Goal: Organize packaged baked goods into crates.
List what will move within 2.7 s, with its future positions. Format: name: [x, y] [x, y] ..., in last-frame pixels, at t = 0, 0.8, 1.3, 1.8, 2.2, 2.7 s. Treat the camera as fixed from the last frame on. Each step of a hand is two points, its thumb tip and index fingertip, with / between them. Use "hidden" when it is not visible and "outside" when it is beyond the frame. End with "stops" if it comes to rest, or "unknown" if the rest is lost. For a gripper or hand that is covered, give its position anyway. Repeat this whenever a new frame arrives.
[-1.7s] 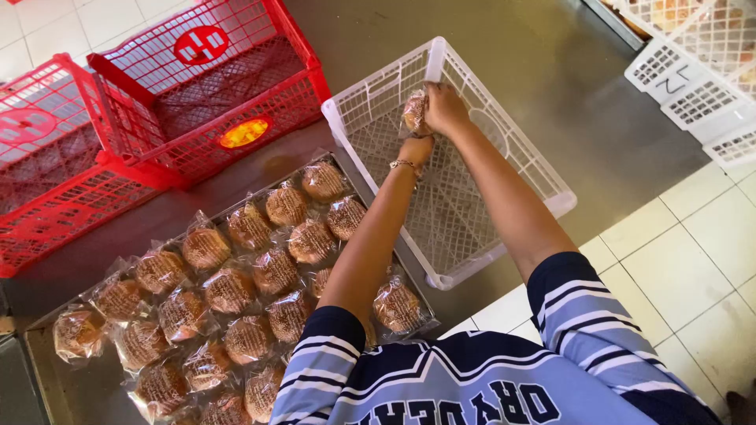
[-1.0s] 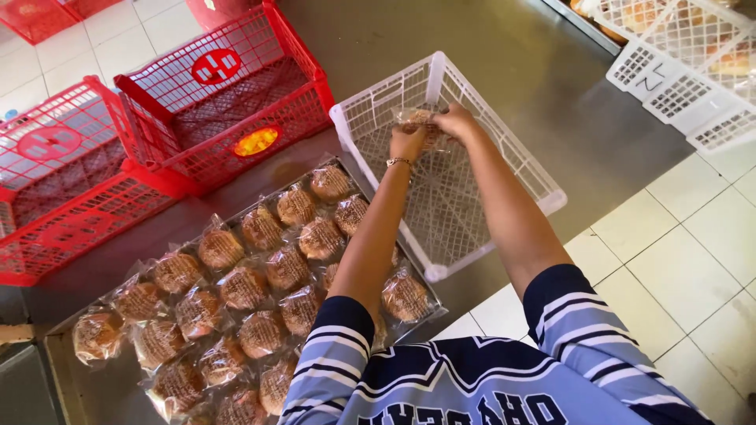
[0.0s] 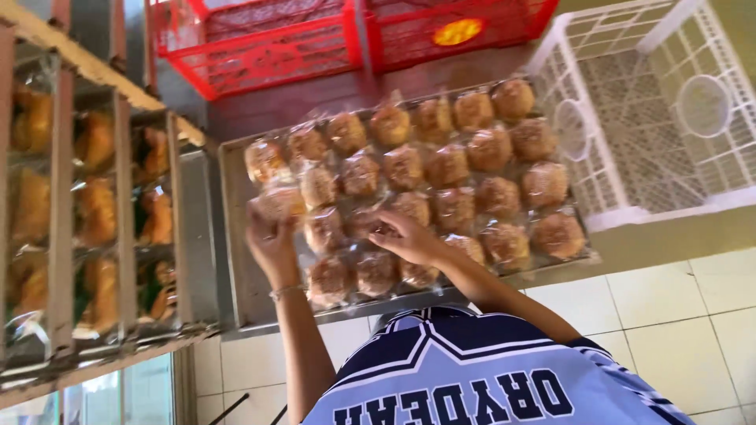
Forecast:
metal tray of brown buns: [404, 201] [404, 201] [404, 201] [404, 201] [410, 208] [416, 212]
white plastic crate: [644, 118] [644, 118] [656, 136] [672, 127] [665, 108] [665, 108]
left hand: [296, 215]/[254, 204] [263, 242]/[241, 227] [246, 281]/[230, 261] [231, 292]/[219, 263] [244, 318]/[239, 323] [237, 324]/[235, 313]
right hand: [373, 239]/[365, 226] [595, 225]/[598, 219] [622, 216]/[643, 215] [635, 201]/[683, 202] [591, 226]/[590, 228] [604, 220]/[602, 212]

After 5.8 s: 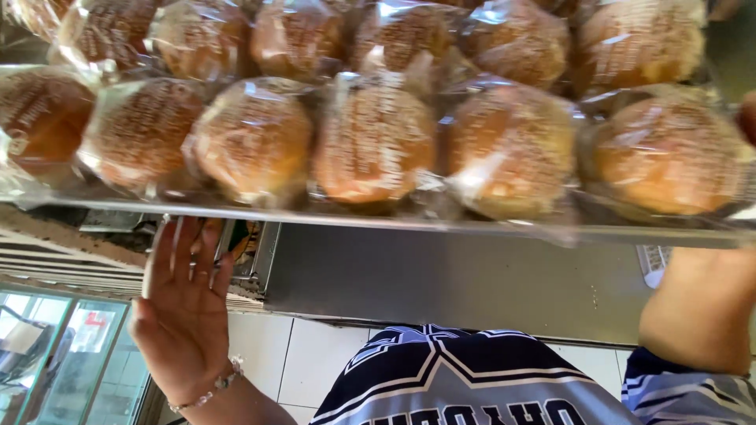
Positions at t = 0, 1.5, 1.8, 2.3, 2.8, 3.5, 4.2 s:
metal tray of brown buns: [378, 100] [26, 81] [55, 64] hidden hidden hidden hidden
metal tray of green-label buns: [284, 154] [284, 154] [284, 154] [284, 154] [267, 140] [285, 140] [326, 147]
left hand: [140, 299]/[171, 222] [215, 330]/[228, 278] [261, 283]/[270, 250] [272, 215]/[277, 204] [258, 217]/[263, 210] [360, 224]/[365, 222] [239, 233]/[253, 217]
right hand: outside [103, 72]/[137, 84] [324, 119]/[321, 91] [489, 197]/[476, 187] [471, 203]/[456, 199] [368, 159]/[357, 166] [470, 173]/[462, 171]

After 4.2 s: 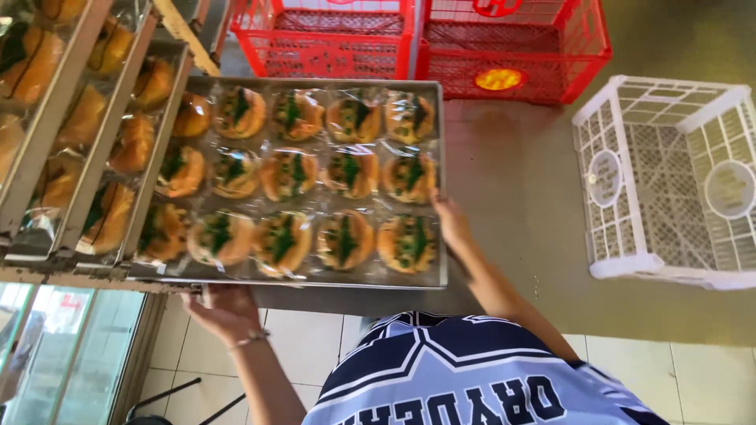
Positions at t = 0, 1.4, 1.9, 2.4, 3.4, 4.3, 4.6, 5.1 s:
white plastic crate: [673, 179] [673, 179] [673, 179] [673, 179] [673, 179] [673, 179] [673, 179] [702, 241]
metal tray of green-label buns: [283, 183] [413, 214] [408, 220] [416, 213] stops
wrapped bun with green label: [409, 117] [409, 117] [409, 117] [409, 117] [508, 174] [695, 140] [683, 181] [674, 235]
left hand: [184, 290]/[201, 269] [300, 273]/[323, 286] [353, 291]/[361, 299] [510, 179]/[495, 201] [532, 177]/[524, 150] [684, 128]/[680, 111] [681, 172]/[663, 153] [672, 233]/[652, 205]
right hand: [435, 202]/[429, 197] [571, 243]/[579, 235] [563, 263]/[572, 252] [556, 265]/[565, 249] [561, 278]/[567, 252] [741, 139]/[724, 131] [708, 178]/[703, 181] [689, 237]/[692, 236]

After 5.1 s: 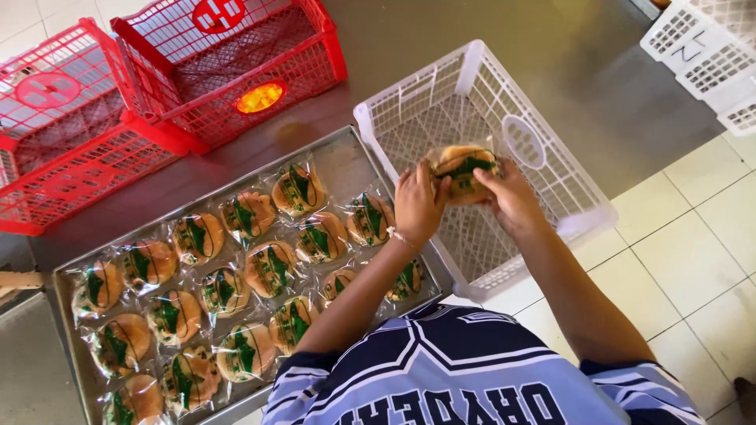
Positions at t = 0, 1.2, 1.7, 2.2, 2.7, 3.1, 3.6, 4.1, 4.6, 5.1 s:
white plastic crate: [478, 171] [480, 186] stops
wrapped bun with green label: [464, 172] [402, 137] [406, 138] [402, 139] [399, 139] stops
wrapped bun with green label: [370, 220] [370, 220] [377, 221] [363, 206] [394, 142] [434, 121] [420, 151] stops
left hand: [452, 180]/[428, 161] [429, 195]/[395, 165] [375, 192]/[376, 183] [354, 187]/[360, 178] [359, 141]/[361, 148] [327, 172]/[322, 158] [317, 220]/[310, 219] [321, 223]/[312, 223] [312, 217]/[308, 223] [312, 219]/[308, 223]
right hand: [473, 170]/[485, 159] [411, 149]/[419, 124] [430, 154]/[432, 123] [425, 148]/[421, 121] [409, 152]/[395, 125] [441, 133]/[434, 105] [426, 162]/[434, 142] [427, 170]/[441, 145] [452, 170]/[453, 154] [451, 165]/[454, 159]

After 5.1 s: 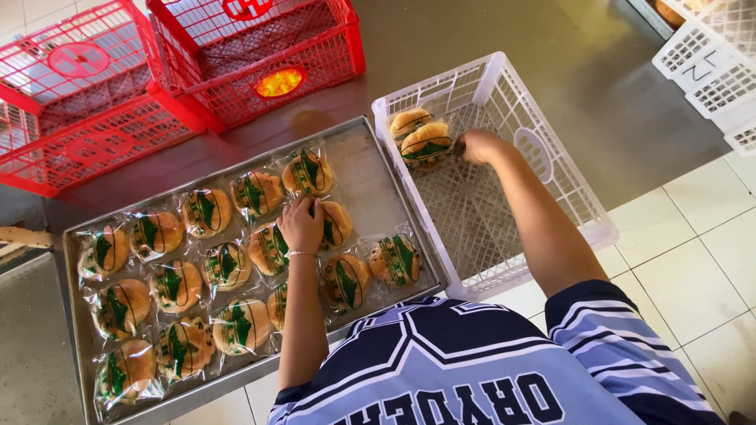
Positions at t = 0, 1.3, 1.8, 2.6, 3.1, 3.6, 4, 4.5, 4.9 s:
wrapped bun with green label: [331, 224] [382, 175] [436, 155] [432, 171] [434, 172] [422, 162] stops
wrapped bun with green label: [395, 260] [395, 260] [395, 260] [395, 269] [395, 266] [345, 199] [394, 145] [449, 151] [445, 166]
left hand: [320, 200]/[315, 204] [373, 180]/[355, 170] [374, 196]/[373, 188] [394, 270]/[385, 244] [393, 270]/[382, 243] [350, 210]/[324, 190] [385, 165]/[366, 146] [420, 193]/[406, 162] [420, 190]/[402, 157]
right hand: [462, 159]/[466, 153] [453, 124]/[459, 136] [445, 160]/[432, 136] [448, 174]/[455, 158] [445, 169]/[452, 145] [453, 128]/[463, 105] [404, 159]/[412, 151] [471, 147]/[456, 130] [465, 169]/[452, 151]

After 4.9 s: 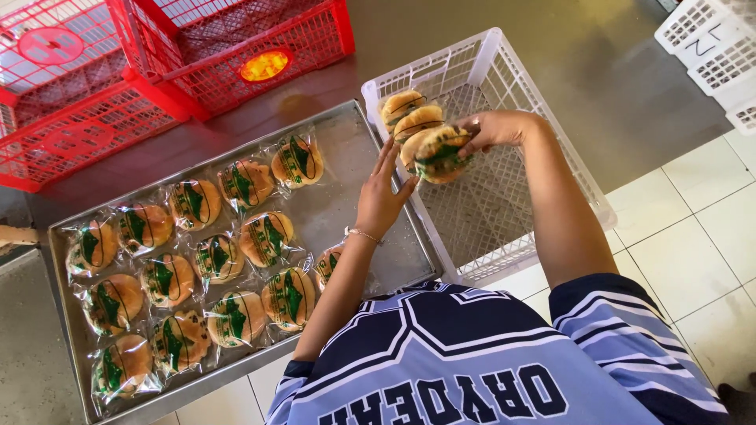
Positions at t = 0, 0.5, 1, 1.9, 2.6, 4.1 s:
wrapped bun with green label: [443, 153] [444, 173] [436, 161] stops
wrapped bun with green label: [331, 266] [331, 266] [345, 279] [337, 267] [314, 237] [452, 182]
left hand: [417, 178]/[399, 145] [419, 179]/[399, 143] [352, 263]/[347, 235] [345, 247]/[339, 235] [318, 241]/[309, 207] [431, 181]/[431, 167]
right hand: [463, 156]/[450, 138] [468, 164]/[460, 147] [437, 178]/[432, 159] [354, 269]/[365, 240] [356, 253]/[375, 231] [469, 190]/[482, 180]

